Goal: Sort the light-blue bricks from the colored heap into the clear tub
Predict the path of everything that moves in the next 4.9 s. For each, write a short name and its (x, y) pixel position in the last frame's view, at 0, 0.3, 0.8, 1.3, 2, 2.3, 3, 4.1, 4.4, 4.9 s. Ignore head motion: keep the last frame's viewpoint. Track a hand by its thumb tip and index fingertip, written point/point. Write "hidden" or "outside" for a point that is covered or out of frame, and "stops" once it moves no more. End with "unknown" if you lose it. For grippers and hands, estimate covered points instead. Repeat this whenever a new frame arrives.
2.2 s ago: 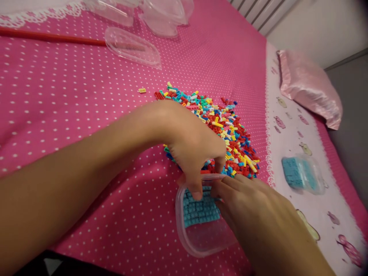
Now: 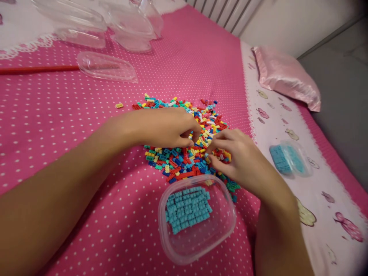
small light-blue brick: hidden (209, 146) (206, 147) (207, 168) hidden hidden hidden hidden hidden hidden
small light-blue brick: hidden hidden hidden hidden hidden hidden hidden (203, 158) (195, 201) hidden
left hand: (191, 143)/(190, 148) (207, 151)/(202, 155) (206, 155)/(190, 161) (203, 151)/(195, 154) (198, 149)/(191, 152) (197, 149)/(190, 152) (197, 150)/(190, 152) (188, 147)/(185, 150) stops
right hand: (212, 154)/(208, 156) (217, 147)/(214, 150) (210, 153)/(208, 149) (217, 169)/(213, 170) (197, 206)/(175, 216) (194, 203)/(173, 215) (188, 201)/(175, 214) (208, 158)/(202, 157) (206, 202)/(193, 205) (201, 206)/(183, 208)

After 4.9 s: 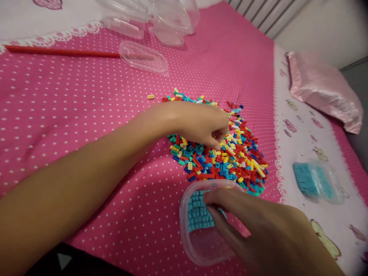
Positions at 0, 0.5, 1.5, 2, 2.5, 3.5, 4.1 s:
right hand: (224, 206)/(204, 205) (216, 207)/(200, 200) (212, 205)/(199, 206) (209, 203)/(198, 206) (217, 207)/(198, 203) (211, 207)/(199, 209) (211, 203)/(200, 202)

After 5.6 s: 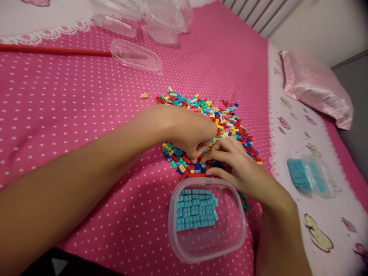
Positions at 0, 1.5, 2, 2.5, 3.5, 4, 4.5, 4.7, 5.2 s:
right hand: (203, 172)/(198, 164) (219, 208)/(201, 201) (213, 203)/(199, 197) (216, 209)/(194, 200) (220, 203)/(197, 193) (216, 203)/(196, 192) (218, 204)/(195, 193) stops

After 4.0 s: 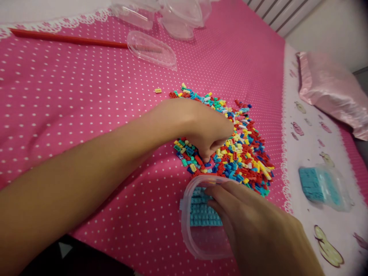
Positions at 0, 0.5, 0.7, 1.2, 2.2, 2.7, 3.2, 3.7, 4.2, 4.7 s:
left hand: (201, 150)/(201, 154) (202, 149)/(200, 153) (201, 149)/(200, 154) (201, 149)/(200, 154) (201, 149)/(200, 155) (202, 151)/(200, 155) (201, 149)/(200, 153) (200, 154)/(199, 153) (200, 152)/(200, 153) (210, 147)/(215, 150)
right hand: (229, 204)/(206, 192) (230, 206)/(205, 193) (231, 205)/(205, 192) (234, 206)/(204, 192) (216, 201)/(198, 198) (206, 201)/(191, 196) (230, 203)/(213, 193) (220, 203)/(205, 196) (220, 201)/(208, 197) (253, 181)/(248, 179)

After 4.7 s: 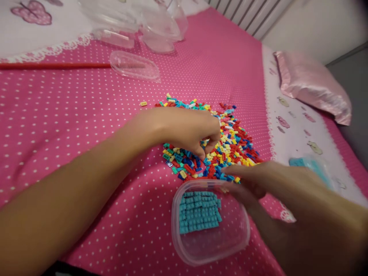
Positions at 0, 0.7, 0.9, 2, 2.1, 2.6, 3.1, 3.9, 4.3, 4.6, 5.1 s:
clear plastic tub with rows of light-blue bricks: (210, 221) (210, 221) (210, 221) (210, 221) (210, 221) (210, 215) (201, 207) (206, 211) (203, 206) (205, 215) (206, 200)
left hand: (199, 153)/(204, 155) (189, 152)/(193, 164) (185, 154)/(186, 165) (225, 158)/(217, 164) (225, 156)/(216, 162) unknown
right hand: (235, 184)/(232, 181) (215, 149)/(205, 154) (217, 146)/(210, 150) (228, 160)/(220, 158) (232, 158)/(223, 157) (224, 196)/(205, 196) (200, 198)/(208, 186) unknown

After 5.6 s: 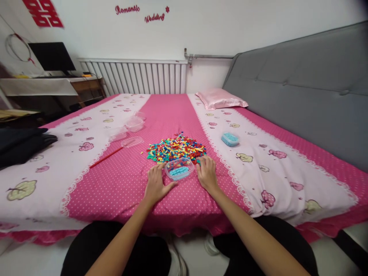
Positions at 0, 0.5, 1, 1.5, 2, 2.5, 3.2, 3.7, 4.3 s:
left hand: (177, 181)/(166, 164) (176, 183)/(166, 165) (184, 183)/(174, 158) (167, 156)/(175, 157) (178, 166)/(178, 165) (181, 168)/(181, 168) (189, 164)/(187, 163) (184, 168)/(185, 168) (186, 179)/(183, 178)
right hand: (194, 166)/(197, 158) (195, 166)/(198, 159) (188, 157)/(183, 157) (190, 159)/(185, 161) (193, 157)/(189, 160) (194, 157)/(190, 159) (189, 163)/(188, 163) stops

